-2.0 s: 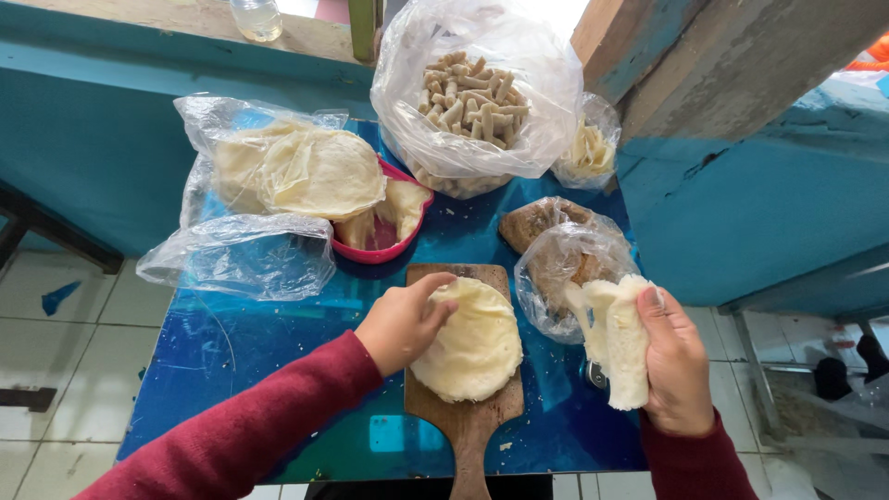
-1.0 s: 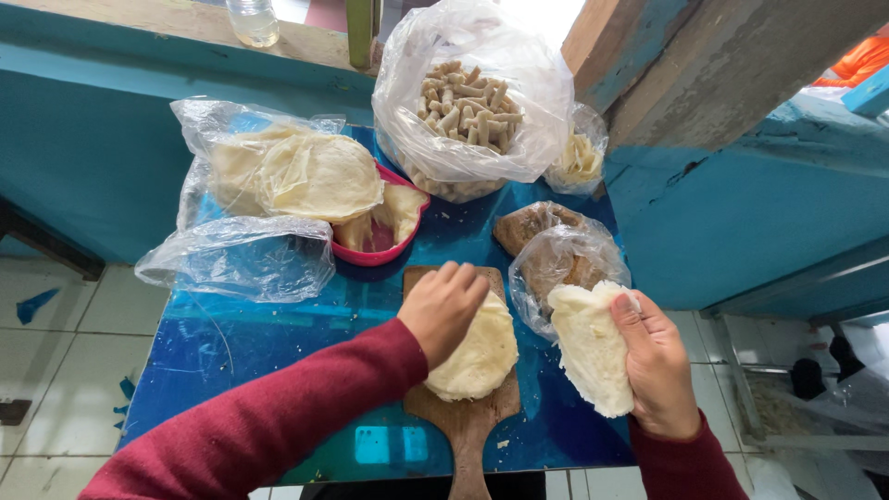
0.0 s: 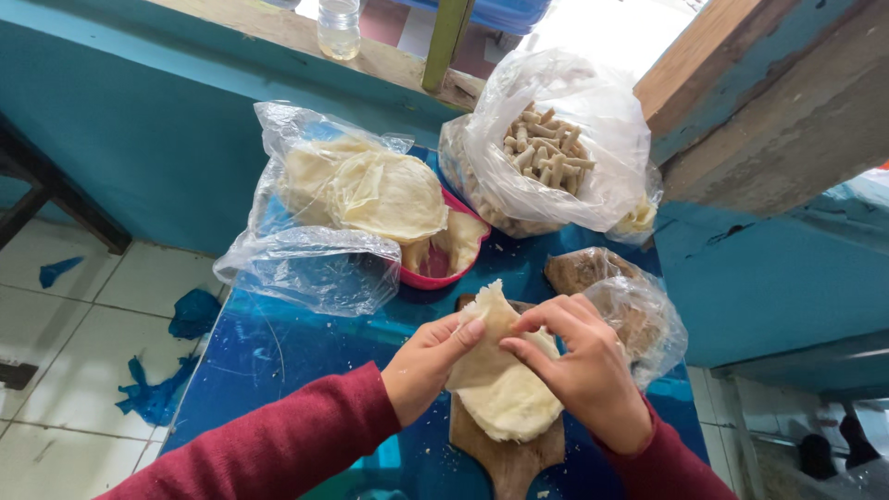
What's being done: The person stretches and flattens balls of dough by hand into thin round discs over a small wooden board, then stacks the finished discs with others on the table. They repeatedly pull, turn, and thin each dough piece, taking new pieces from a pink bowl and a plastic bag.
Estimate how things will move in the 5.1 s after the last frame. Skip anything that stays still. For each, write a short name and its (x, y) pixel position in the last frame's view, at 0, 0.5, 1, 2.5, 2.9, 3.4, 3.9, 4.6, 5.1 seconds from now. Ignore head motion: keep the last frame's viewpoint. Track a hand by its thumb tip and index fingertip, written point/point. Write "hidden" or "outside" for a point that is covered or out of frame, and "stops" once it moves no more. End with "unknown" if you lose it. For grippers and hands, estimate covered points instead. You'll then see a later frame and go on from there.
thin round dough sheet: (486, 347) (483, 356) (482, 361) (512, 422) (504, 388) (482, 359) (481, 344) (483, 329) (482, 327)
left hand: (478, 324)/(508, 321) (472, 341)/(503, 334) (458, 329)/(492, 326) (473, 342)/(480, 306) (481, 360)/(513, 356) (458, 344)/(498, 351) (465, 365)/(500, 345) (470, 364)/(490, 328) (469, 361)/(485, 328)
right hand: (515, 339)/(524, 329) (521, 344)/(519, 336) (627, 285)/(627, 289) (552, 344)/(534, 344) (538, 346)/(522, 333) (508, 364)/(518, 350) (482, 375)/(489, 366) (490, 362)/(491, 357) (481, 365)/(484, 354)

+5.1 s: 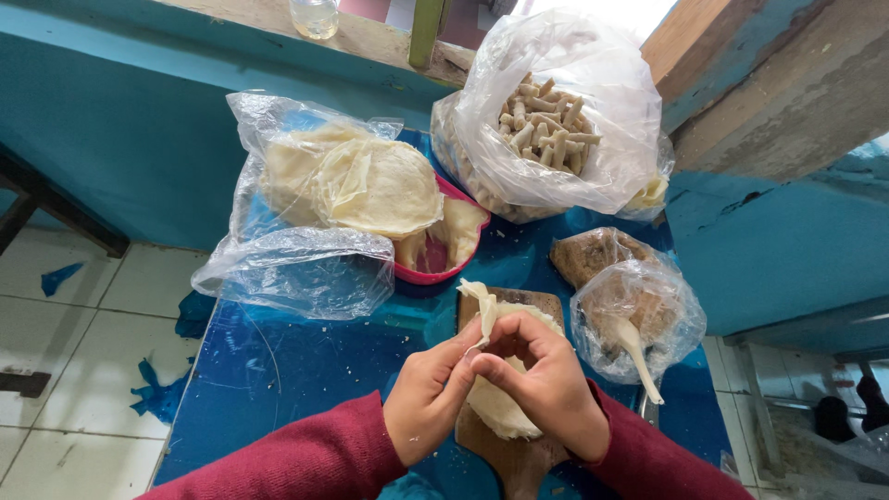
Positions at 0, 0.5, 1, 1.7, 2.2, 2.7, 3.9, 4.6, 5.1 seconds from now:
thin round dough sheet: (483, 317) (482, 333) (507, 342) (493, 353) (493, 373) (501, 393) (520, 415) (559, 406) (647, 388)
thin round dough sheet: hidden hidden hidden hidden hidden hidden hidden (456, 393) (410, 334)
left hand: (471, 353)/(487, 317) (474, 343)/(473, 330) (499, 334)/(495, 324) (479, 356)/(466, 346) (471, 381)/(443, 332) (447, 366)/(454, 354) (462, 381)/(463, 380) (435, 356)/(439, 352) (412, 294)/(414, 289)
right hand: (485, 355)/(487, 343) (495, 338)/(505, 319) (505, 322)/(494, 311) (503, 330)/(493, 323) (483, 369)/(480, 350) (507, 362)/(502, 348) (521, 391)/(502, 359) (578, 364)/(563, 358) (662, 364)/(651, 357)

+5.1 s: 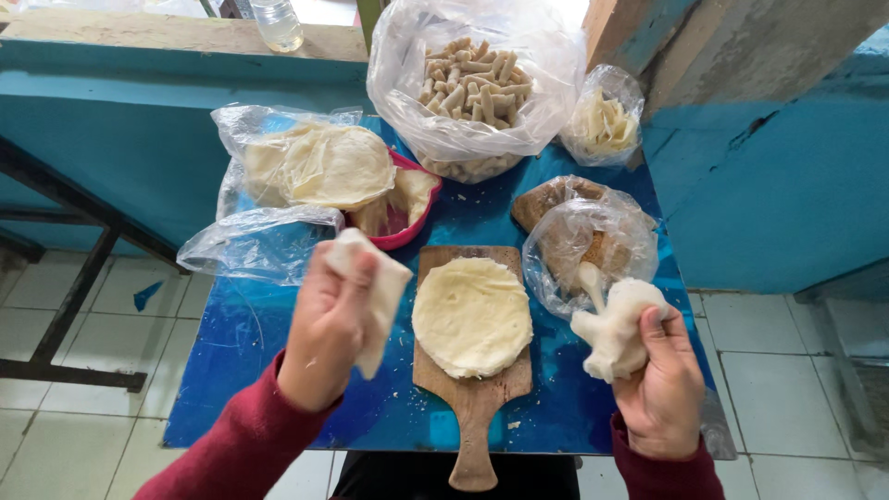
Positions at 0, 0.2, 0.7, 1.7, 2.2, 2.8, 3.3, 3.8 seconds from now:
thin round dough sheet: (618, 329) (623, 335) (624, 334) (445, 310) (443, 307) (435, 326) stops
thin round dough sheet: (375, 296) (484, 294) (475, 320) hidden hidden hidden hidden hidden
left hand: (371, 259)/(377, 256) (460, 273)/(459, 247) (454, 320)/(443, 267) (432, 347)/(425, 293) (441, 335)/(454, 318) (451, 344)/(466, 305) (393, 280)/(388, 262) (399, 200)/(367, 146)
right hand: (654, 311)/(644, 305) (658, 316)/(647, 311) (655, 326)/(641, 319) (509, 323)/(494, 302) (489, 354)/(478, 331) (543, 334)/(536, 315) (505, 326)/(493, 274) (473, 251)/(472, 220)

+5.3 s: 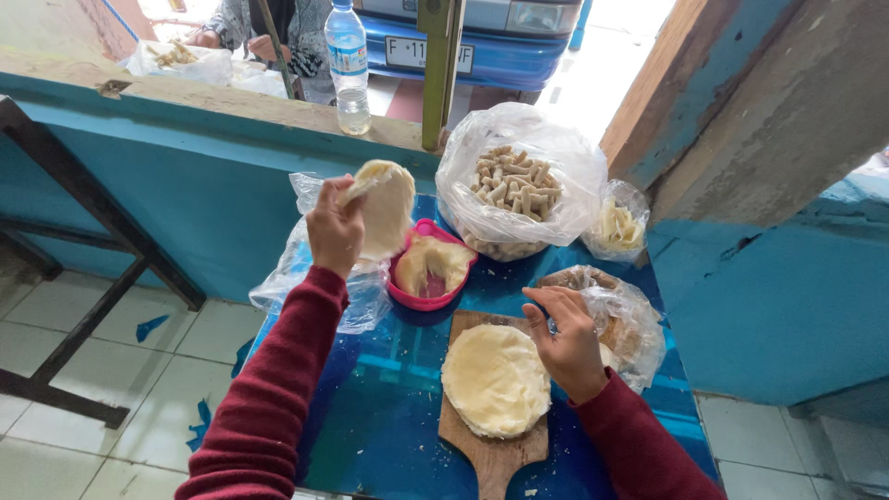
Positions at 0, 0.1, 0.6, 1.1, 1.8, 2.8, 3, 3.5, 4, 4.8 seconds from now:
stack of round dough sheets: (381, 207) (362, 189) (505, 323) (494, 351) (496, 355) (506, 365) (498, 371) (490, 359) (482, 357) (479, 353)
left hand: (371, 175)/(358, 158) (358, 173)/(346, 157) (479, 338)/(495, 315) (470, 351)/(482, 335) (469, 342)/(494, 324) (433, 324)/(508, 329) (430, 325)/(506, 330) (450, 353)/(509, 354) (450, 372)/(507, 363) (443, 368)/(499, 356)
right hand: (524, 307)/(526, 290) (522, 311)/(523, 293) (510, 352)/(505, 342) (527, 359)/(520, 356) (526, 351)/(516, 345) (542, 358)/(534, 323) (533, 360)/(558, 306) (481, 429)/(492, 402) (491, 421)/(494, 406) (516, 395)/(510, 391)

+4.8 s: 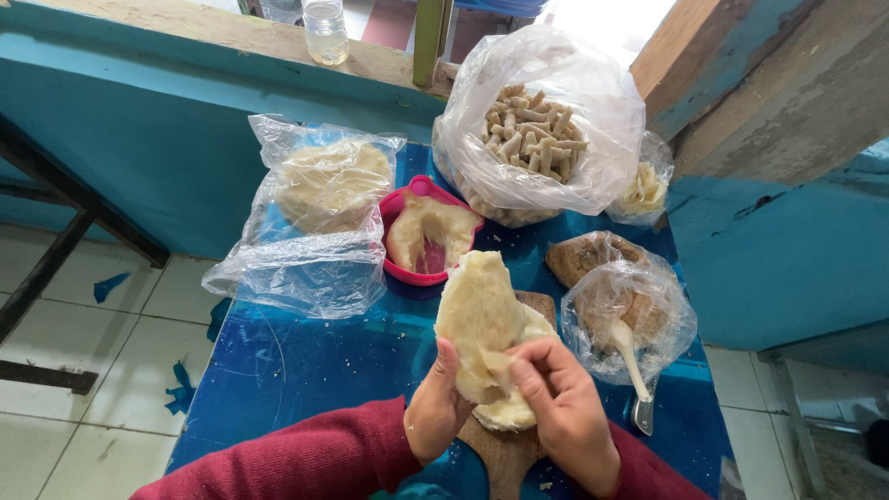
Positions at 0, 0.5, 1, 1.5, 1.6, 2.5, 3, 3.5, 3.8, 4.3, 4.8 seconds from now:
stack of round dough sheets: (478, 322) (487, 331) (465, 413) (404, 478) (392, 474) (398, 426) (404, 388) (377, 383) (381, 382) (416, 378) (448, 385)
thin round dough sheet: (497, 368) (518, 361) (536, 418) (564, 418) (562, 370) (512, 357) (514, 364) (507, 362) (506, 361) (444, 356) (444, 356)
left hand: (440, 341)/(500, 325) (456, 351)/(505, 328) (403, 407)/(462, 383) (327, 435)/(390, 419) (313, 442)/(377, 423) (312, 430)/(366, 390) (325, 412)/(374, 362) (305, 421)/(344, 363) (308, 418)/(349, 360) (371, 418)/(419, 359) (462, 439)/(466, 382)
right hand: (518, 368)/(512, 362) (503, 362)/(511, 336) (539, 393)/(534, 396) (568, 363)/(566, 370) (575, 339)/(574, 348) (524, 411)/(511, 388) (538, 332)/(542, 319) (533, 323)/(540, 322) (536, 322)/(545, 317) (455, 439)/(443, 421) (471, 394)/(461, 378)

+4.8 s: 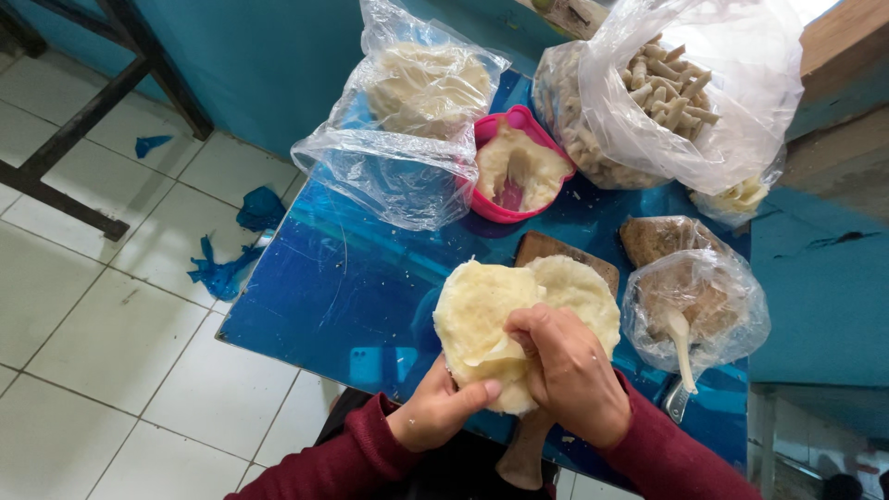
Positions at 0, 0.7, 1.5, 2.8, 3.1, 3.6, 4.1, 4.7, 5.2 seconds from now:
stack of round dough sheets: (485, 329) (516, 395) (432, 327) (496, 344) (497, 341) (502, 346) (510, 358) (496, 342) (514, 342)
thin round dough sheet: (503, 353) (571, 333) (571, 303) (607, 302) stops
left hand: (488, 382)/(502, 331) (474, 401)/(516, 356) (424, 386)/(418, 324) (488, 390)/(508, 327) (496, 408)/(511, 331) (495, 409)/(506, 331) (491, 377)/(507, 323) (472, 388)/(506, 333) (448, 367)/(503, 324)
right hand: (514, 343)/(511, 325) (602, 296)/(570, 301) (564, 353)/(541, 314) (543, 408)/(514, 369) (537, 407)/(516, 371) (540, 416)/(522, 379) (558, 400)/(550, 375) (540, 359)/(562, 325) (564, 329)/(551, 297)

